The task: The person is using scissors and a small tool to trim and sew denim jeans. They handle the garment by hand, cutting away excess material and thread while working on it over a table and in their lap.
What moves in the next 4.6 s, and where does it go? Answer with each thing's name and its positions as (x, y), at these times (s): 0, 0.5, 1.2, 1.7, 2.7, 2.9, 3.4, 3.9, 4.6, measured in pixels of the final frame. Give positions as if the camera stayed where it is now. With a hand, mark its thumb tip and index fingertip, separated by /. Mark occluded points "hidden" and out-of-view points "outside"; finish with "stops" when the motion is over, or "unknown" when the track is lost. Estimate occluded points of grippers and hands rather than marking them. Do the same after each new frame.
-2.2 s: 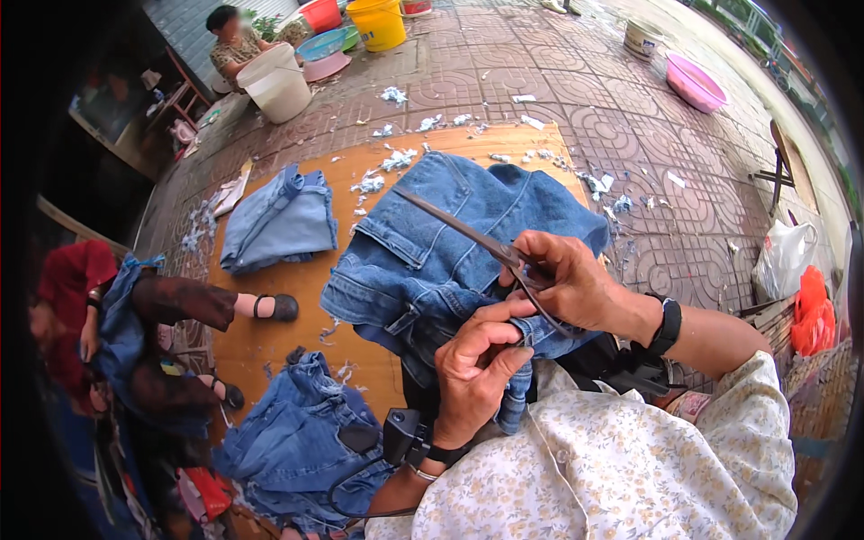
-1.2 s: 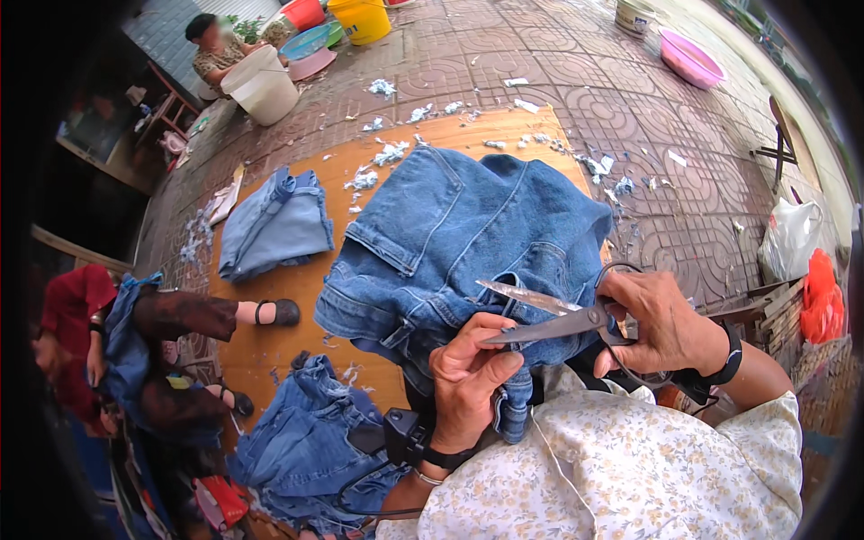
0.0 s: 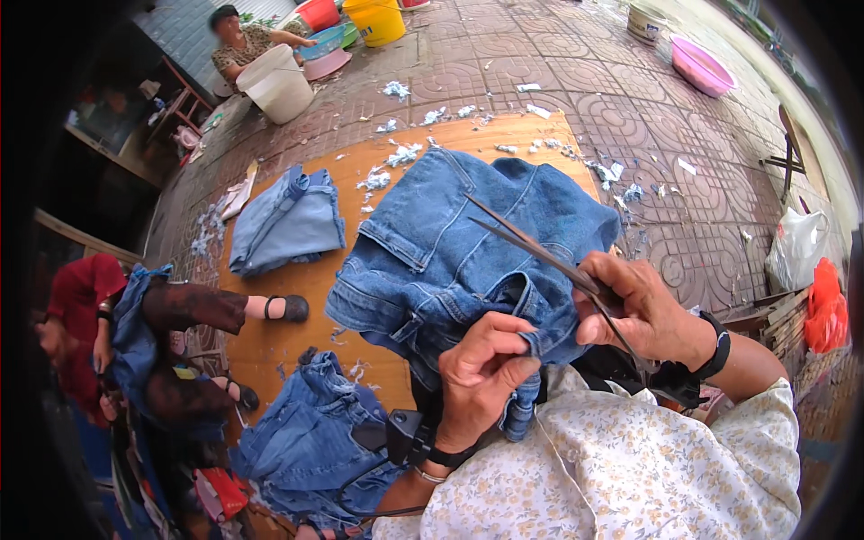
large metal scissors: (572, 275) (558, 283) (556, 356) (529, 339) (551, 318) (543, 318) (544, 316) (564, 296) (577, 295)
blue denim jeans: (470, 256) (462, 279) (471, 278) (472, 272) (463, 272) stops
left hand: (540, 366)/(533, 360) (552, 421)/(555, 404) (472, 357)/(468, 332) (503, 355)/(500, 338) (481, 348)/(480, 336) stops
right hand: (572, 341)/(594, 296) (550, 330)/(559, 307) (561, 364)/(550, 344) (521, 363)/(529, 340) (556, 365)/(564, 296) (551, 362)/(560, 296) (552, 341)/(570, 296) (565, 335)/(593, 281) (580, 324)/(603, 272)

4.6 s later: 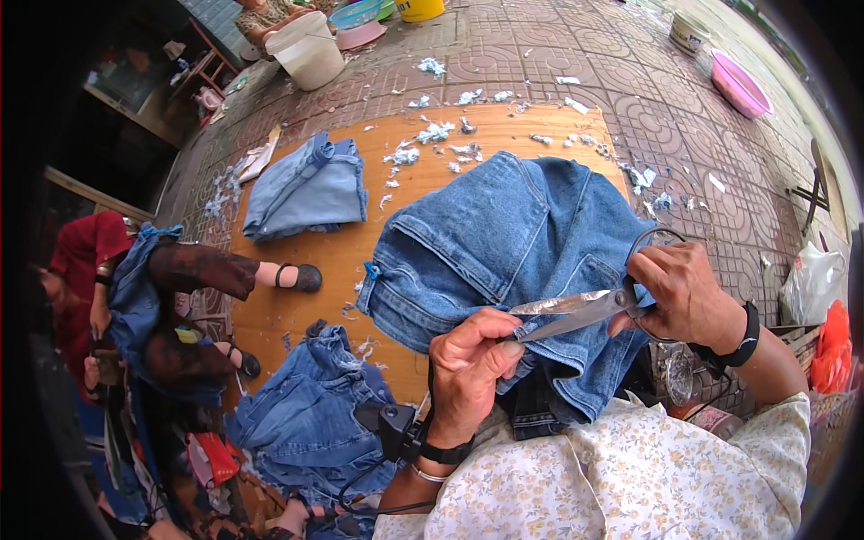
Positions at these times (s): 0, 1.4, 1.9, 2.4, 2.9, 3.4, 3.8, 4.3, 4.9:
large metal scissors: (614, 301) (602, 317) (599, 313) (599, 316) (601, 314) (613, 280) (554, 327) (598, 273) (596, 326)
left hand: (515, 344)/(515, 331) (533, 350)/(534, 336) (528, 347)/(536, 326) (537, 351)/(535, 335) (539, 347)/(539, 332) (530, 349)/(525, 339) (541, 351)/(538, 339) (536, 354)/(531, 344) (533, 356)/(527, 343)
right hand: (614, 331)/(643, 282) (604, 347)/(631, 295) (599, 338)/(623, 287) (603, 343)/(626, 297) (604, 337)/(626, 292) (606, 321)/(636, 285) (557, 349)/(564, 317) (588, 322)/(615, 283) (595, 370)/(626, 311)

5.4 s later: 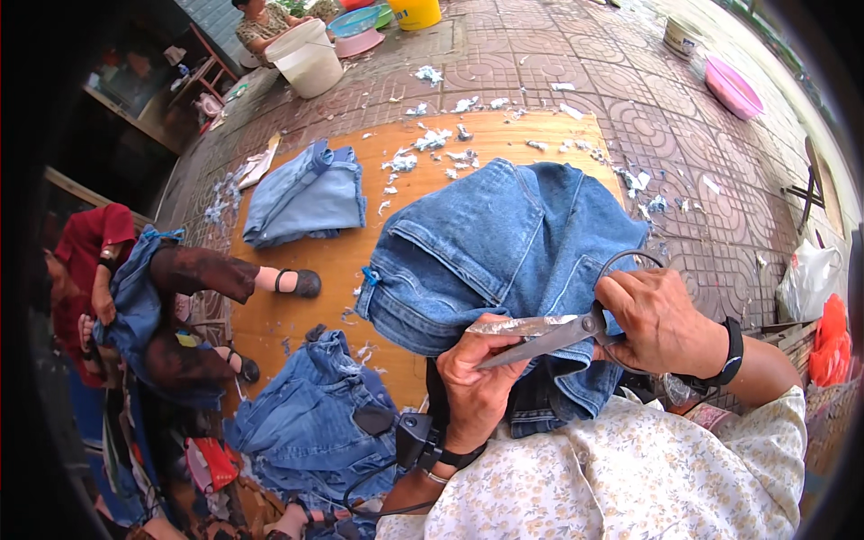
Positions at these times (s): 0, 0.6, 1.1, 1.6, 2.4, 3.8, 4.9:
large metal scissors: (585, 325) (605, 298) (544, 250) (543, 224) (493, 194) (485, 172) (619, 153)
blue denim jeans: (504, 267) (503, 268) (493, 283) (493, 283) (487, 284) (550, 299) (536, 295)
left hand: (528, 351)/(520, 340) (528, 353)/(526, 332) (441, 296)/(443, 276) (350, 306)/(349, 308) (371, 251)/(352, 250) (504, 284)/(500, 274) (486, 281)/(492, 285)
right hand: (589, 356)/(611, 304) (591, 341)/(624, 300) (538, 285)/(559, 261) (537, 263)/(564, 246) (491, 233)/(513, 209) (478, 233)/(495, 217) (537, 229)/(559, 203)

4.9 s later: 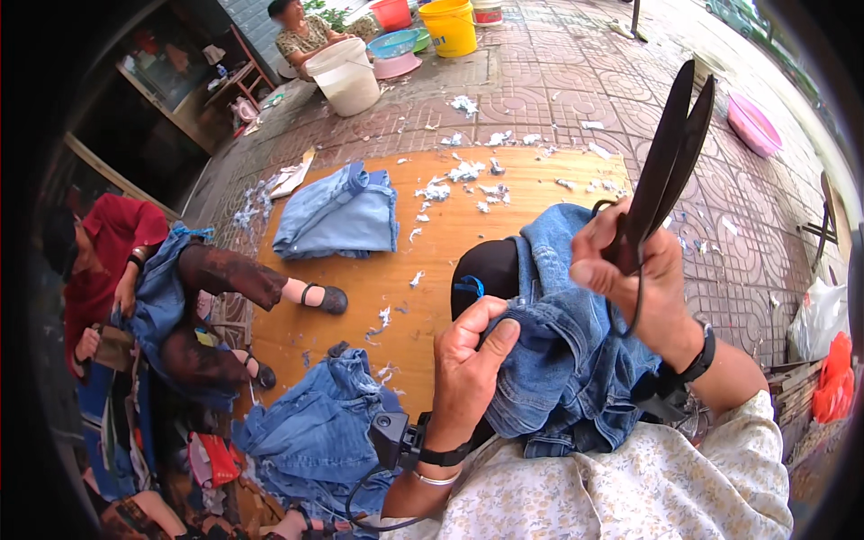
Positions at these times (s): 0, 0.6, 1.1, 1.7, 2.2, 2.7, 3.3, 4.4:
large metal scissors: (645, 216) (569, 320) (559, 323) (583, 306) (611, 306) (612, 327) (660, 365) (656, 358)
blue denim jeans: (567, 337) (570, 328) (566, 334) (564, 336) (581, 335) (586, 330) (635, 313) (635, 301)
left hand: (521, 320)/(524, 324) (516, 323)/(523, 319) (516, 326)/(526, 320) (524, 339)/(517, 331) (541, 352)/(545, 341) (561, 355)/(552, 312) (620, 343)/(626, 298) (626, 351)/(633, 305)
right hand: (571, 280)/(591, 257) (568, 377)/(597, 316) (551, 376)/(591, 325) (575, 356)/(609, 305) (584, 371)/(610, 323) (598, 375)/(623, 346) (636, 402)/(657, 387) (643, 373)/(648, 382)

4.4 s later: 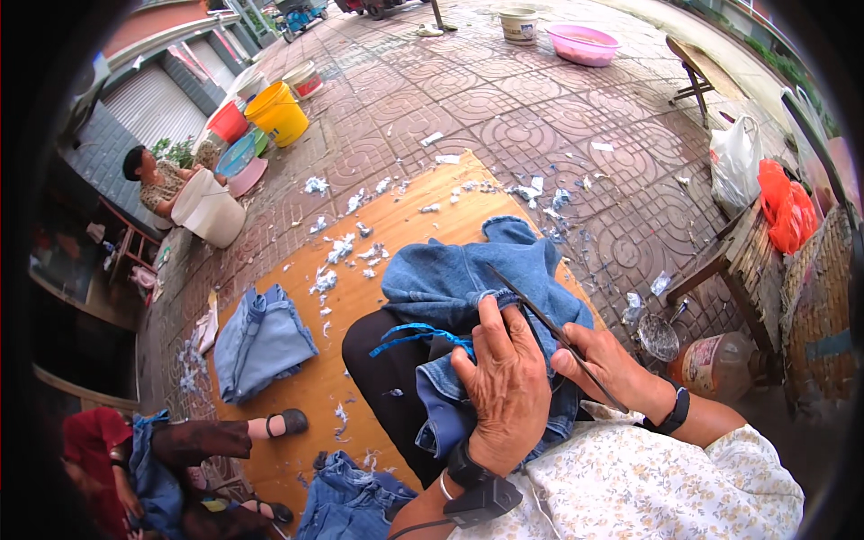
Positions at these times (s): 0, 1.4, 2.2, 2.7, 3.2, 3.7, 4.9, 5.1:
large metal scissors: (560, 336) (577, 317) (517, 334) (493, 344) (496, 343) (489, 274) (500, 268) (500, 247)
blue denim jeans: (489, 310) (493, 316) (471, 336) (467, 329) (465, 332) (446, 356) (474, 374) (484, 372)
left hand: (527, 347)/(505, 305) (528, 343)/(502, 313) (439, 369)/(434, 359) (432, 380)/(426, 370) (443, 375)/(440, 358) (343, 373)/(343, 359) (443, 261)/(447, 237) (457, 275)/(464, 246)
right hand: (547, 363)/(571, 357) (558, 349)/(588, 336) (526, 384)/(547, 320) (506, 389)/(518, 321) (507, 388)/(520, 320) (482, 325)/(518, 306) (460, 354)/(480, 301) (474, 317)/(495, 285)

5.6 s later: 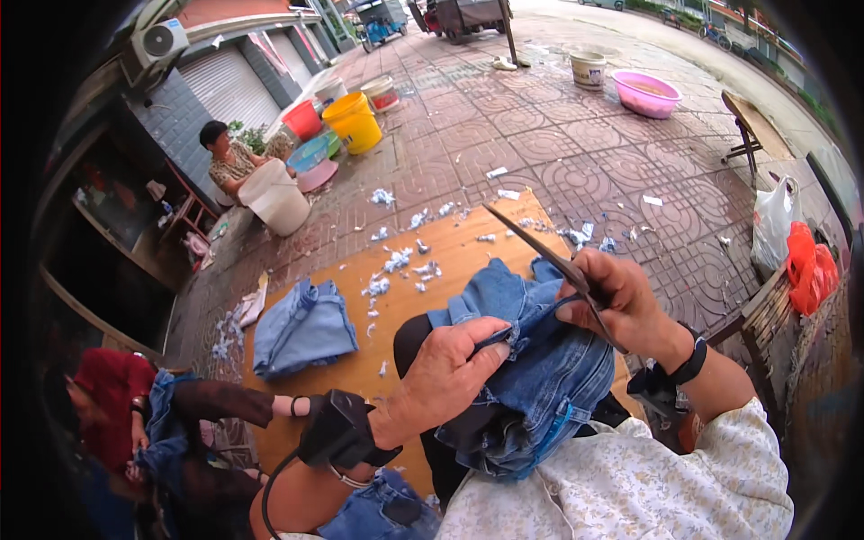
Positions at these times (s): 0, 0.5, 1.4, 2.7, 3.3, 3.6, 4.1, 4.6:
large metal scissors: (572, 275) (531, 288) (573, 303) (580, 303) (600, 326) (593, 379) (583, 370) (581, 371)
blue denim jeans: (533, 364) (530, 360) (518, 337) (520, 337) (521, 335) (528, 330) stops
left hand: (503, 351)/(509, 335) (531, 361)/(533, 350) (550, 375)/(544, 366) (551, 381)/(551, 368) (551, 375)/(548, 366) (551, 364)/(546, 359) stops
right hand: (558, 316)/(571, 295) (527, 331)/(535, 319) (545, 346)/(558, 338) (557, 345)/(568, 339) (588, 360)/(596, 350) (588, 420)/(605, 380) (570, 411)/(595, 373) (567, 410)/(595, 381)

